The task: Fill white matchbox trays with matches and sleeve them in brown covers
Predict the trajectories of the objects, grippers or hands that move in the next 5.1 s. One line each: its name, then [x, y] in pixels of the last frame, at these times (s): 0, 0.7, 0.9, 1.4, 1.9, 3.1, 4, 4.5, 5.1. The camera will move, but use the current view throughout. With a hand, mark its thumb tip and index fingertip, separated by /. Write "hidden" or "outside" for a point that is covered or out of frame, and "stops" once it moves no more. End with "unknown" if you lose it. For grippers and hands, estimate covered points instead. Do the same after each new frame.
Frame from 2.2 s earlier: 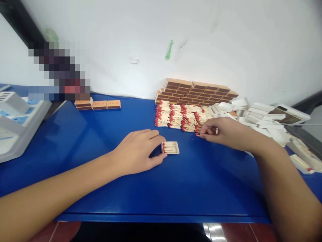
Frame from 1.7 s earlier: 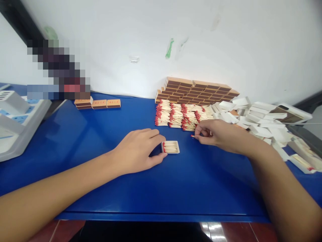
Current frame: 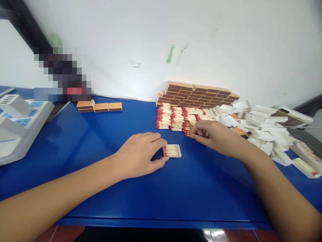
pinch of red-tipped matches: [190, 135] [188, 137] [186, 138] [172, 145] [171, 147] [170, 148] hidden hidden hidden
right hand: [193, 136]/[193, 139] [188, 136]/[192, 140] [186, 137]/[190, 141] [177, 145]/[179, 148] [174, 149]/[176, 153] [174, 149]/[176, 153] [192, 132]/[194, 135] stops

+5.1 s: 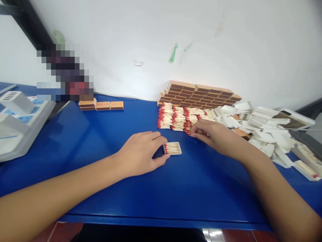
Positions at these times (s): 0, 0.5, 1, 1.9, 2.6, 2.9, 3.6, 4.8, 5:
pinch of red-tipped matches: [191, 134] [191, 134] [173, 146] hidden hidden hidden hidden hidden hidden
pinch of red-tipped matches: hidden hidden hidden [199, 130] [192, 134] [193, 133] [191, 135] [172, 147] [171, 147]
right hand: [194, 134]/[194, 137] [194, 134]/[195, 138] [178, 145]/[180, 147] [200, 129]/[202, 131] [194, 133]/[194, 136] [195, 133]/[194, 136] [193, 135]/[193, 138] [175, 147]/[175, 149] [174, 149]/[173, 150]

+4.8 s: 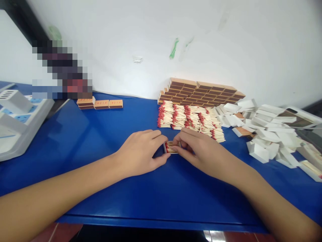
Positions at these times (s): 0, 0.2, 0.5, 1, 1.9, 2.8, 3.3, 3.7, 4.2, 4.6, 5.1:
pinch of red-tipped matches: hidden hidden hidden [193, 131] [173, 144] [173, 145] hidden hidden hidden hidden hidden
right hand: [175, 146]/[176, 149] [174, 148]/[174, 150] [194, 130]/[194, 133] [194, 132]/[193, 133] [179, 145]/[180, 146] [183, 142]/[182, 145] [196, 134]/[197, 136] [197, 132]/[201, 136] [197, 132]/[199, 136] [196, 134]/[199, 137] [193, 136]/[198, 139]

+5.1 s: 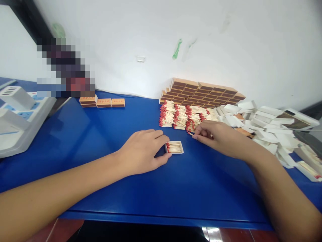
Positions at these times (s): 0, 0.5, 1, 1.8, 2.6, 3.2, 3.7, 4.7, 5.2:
pinch of red-tipped matches: [193, 134] [191, 133] [192, 134] [173, 148] [175, 147] [175, 147] [175, 147] hidden hidden
right hand: [194, 136]/[198, 139] [195, 135]/[199, 138] [195, 137]/[199, 140] [178, 151]/[179, 153] [178, 146]/[181, 149] [175, 147]/[181, 150] [174, 148]/[178, 149] [186, 135]/[189, 137] [195, 133]/[196, 136]

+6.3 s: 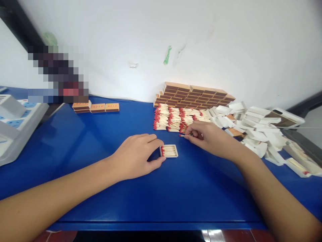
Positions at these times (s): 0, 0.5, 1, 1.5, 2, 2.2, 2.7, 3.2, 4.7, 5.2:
pinch of red-tipped matches: [184, 136] [183, 136] [182, 135] [169, 148] hidden hidden hidden hidden hidden hidden
pinch of red-tipped matches: hidden hidden hidden hidden hidden [190, 134] [188, 134] [187, 135] [170, 149] hidden
right hand: [187, 136]/[189, 139] [185, 136]/[187, 138] [184, 136]/[187, 139] [171, 148]/[174, 150] [186, 134]/[187, 137] [193, 133]/[194, 136] [189, 134]/[190, 137] [189, 135]/[191, 139] [177, 147]/[177, 149] [177, 144]/[178, 146]

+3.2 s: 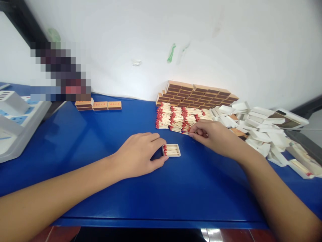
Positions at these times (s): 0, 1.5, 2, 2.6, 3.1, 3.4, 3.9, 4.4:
pinch of red-tipped matches: [190, 134] [172, 148] hidden hidden hidden hidden hidden hidden
pinch of red-tipped matches: hidden hidden hidden [193, 132] [190, 134] [189, 133] [190, 134] [186, 134]
right hand: [191, 134]/[193, 138] [179, 146]/[179, 148] [180, 143]/[181, 145] [194, 133]/[194, 135] [191, 134]/[194, 137] [190, 133]/[192, 135] [192, 134]/[195, 137] [190, 135]/[191, 137]

